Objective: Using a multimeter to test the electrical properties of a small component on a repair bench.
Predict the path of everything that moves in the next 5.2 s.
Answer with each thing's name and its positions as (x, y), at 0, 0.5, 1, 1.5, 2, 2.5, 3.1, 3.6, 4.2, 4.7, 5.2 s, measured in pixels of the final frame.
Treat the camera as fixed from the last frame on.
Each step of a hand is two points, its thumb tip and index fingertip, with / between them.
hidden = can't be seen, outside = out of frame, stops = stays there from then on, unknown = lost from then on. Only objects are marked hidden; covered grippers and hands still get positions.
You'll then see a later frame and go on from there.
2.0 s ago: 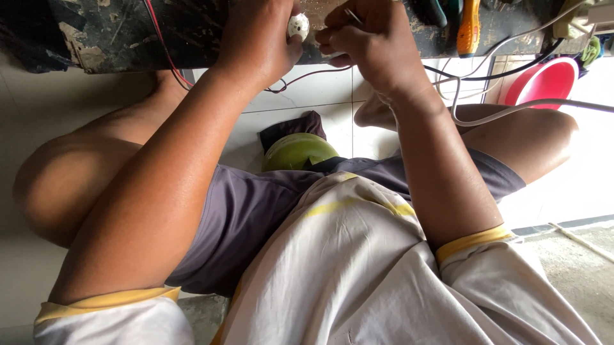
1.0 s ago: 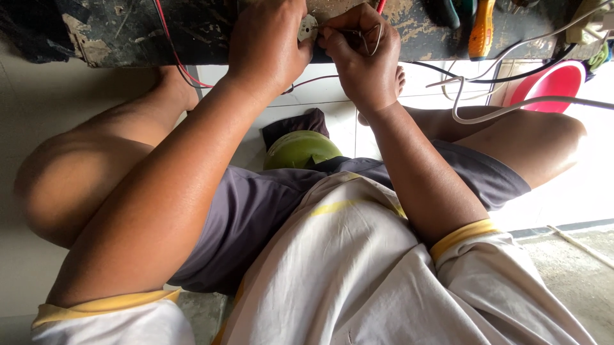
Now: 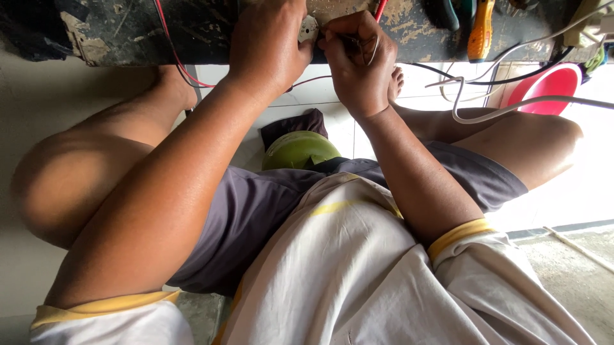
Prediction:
short thin white wire: (370, 51) (371, 52) (370, 52) (371, 53) (370, 52) (373, 49) (371, 49) (371, 52) (369, 51) (364, 51) (377, 38)
left hand: (309, 36)/(298, 21) (311, 39)/(298, 25) (306, 41)/(298, 25) (308, 39)/(297, 26) (311, 35)/(298, 22) (316, 34)/(301, 17) (302, 42)/(299, 18) (300, 40)/(303, 13) (309, 37)/(306, 14) (301, 34)/(310, 9) (302, 36)/(307, 4)
right hand: (335, 41)/(328, 34) (335, 44)/(328, 39) (334, 44)/(326, 37) (331, 41)/(327, 37) (331, 38)/(325, 35) (333, 41)/(328, 33) (332, 38)/(327, 34) (330, 39)/(323, 36) (329, 36)/(323, 32) (326, 34)/(321, 30) (336, 25)/(332, 23)

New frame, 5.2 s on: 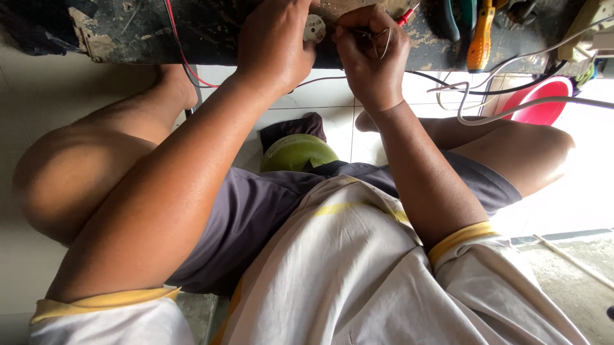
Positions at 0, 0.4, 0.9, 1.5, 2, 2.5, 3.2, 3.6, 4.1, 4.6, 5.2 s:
short thin white wire: (382, 46) (377, 37) (373, 37) (374, 38) (375, 40) (366, 69) (344, 84) (344, 82) (347, 82) (350, 80) (350, 96)
left hand: (307, 41)/(314, 10) (305, 37)/(305, 27) (302, 36)/(305, 30) (313, 32)/(306, 28) (298, 33)/(302, 29) (293, 37)/(306, 12) (308, 39)/(316, 18) (315, 39)/(316, 17) (315, 38)/(314, 17) (316, 38)/(314, 17) (309, 42)/(311, 18)
right hand: (343, 32)/(339, 30) (339, 32)/(330, 26) (335, 33)/(328, 25) (336, 29)/(330, 26) (336, 33)/(329, 28) (335, 45)/(328, 45) (333, 42)/(333, 49) (332, 38)/(331, 44) (332, 40)/(331, 46) (331, 39)/(331, 45) (334, 57)/(337, 63)

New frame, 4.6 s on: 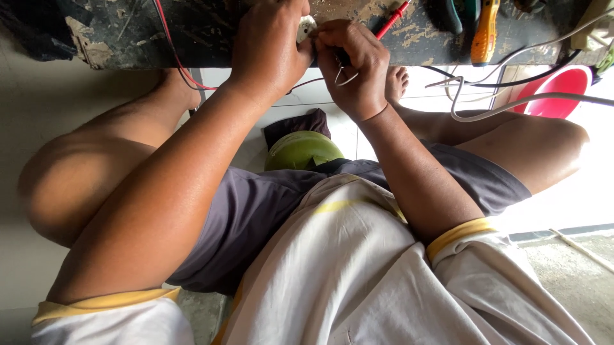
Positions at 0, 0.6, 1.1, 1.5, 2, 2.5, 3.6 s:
short thin white wire: (343, 79) (343, 95) (338, 81) (339, 78) (340, 88) (348, 84) (343, 84)
left hand: (310, 36)/(307, 14) (303, 39)/(304, 15) (307, 36)/(303, 18) (311, 33)/(304, 17) (309, 37)/(303, 12) (310, 41)/(302, 5) (310, 49)/(303, 20)
right hand: (322, 37)/(322, 44) (326, 56)/(328, 62) (320, 40)/(315, 41) (325, 43)/(316, 41) (322, 48)/(321, 53) (327, 52)/(326, 51) (324, 53)/(320, 51)

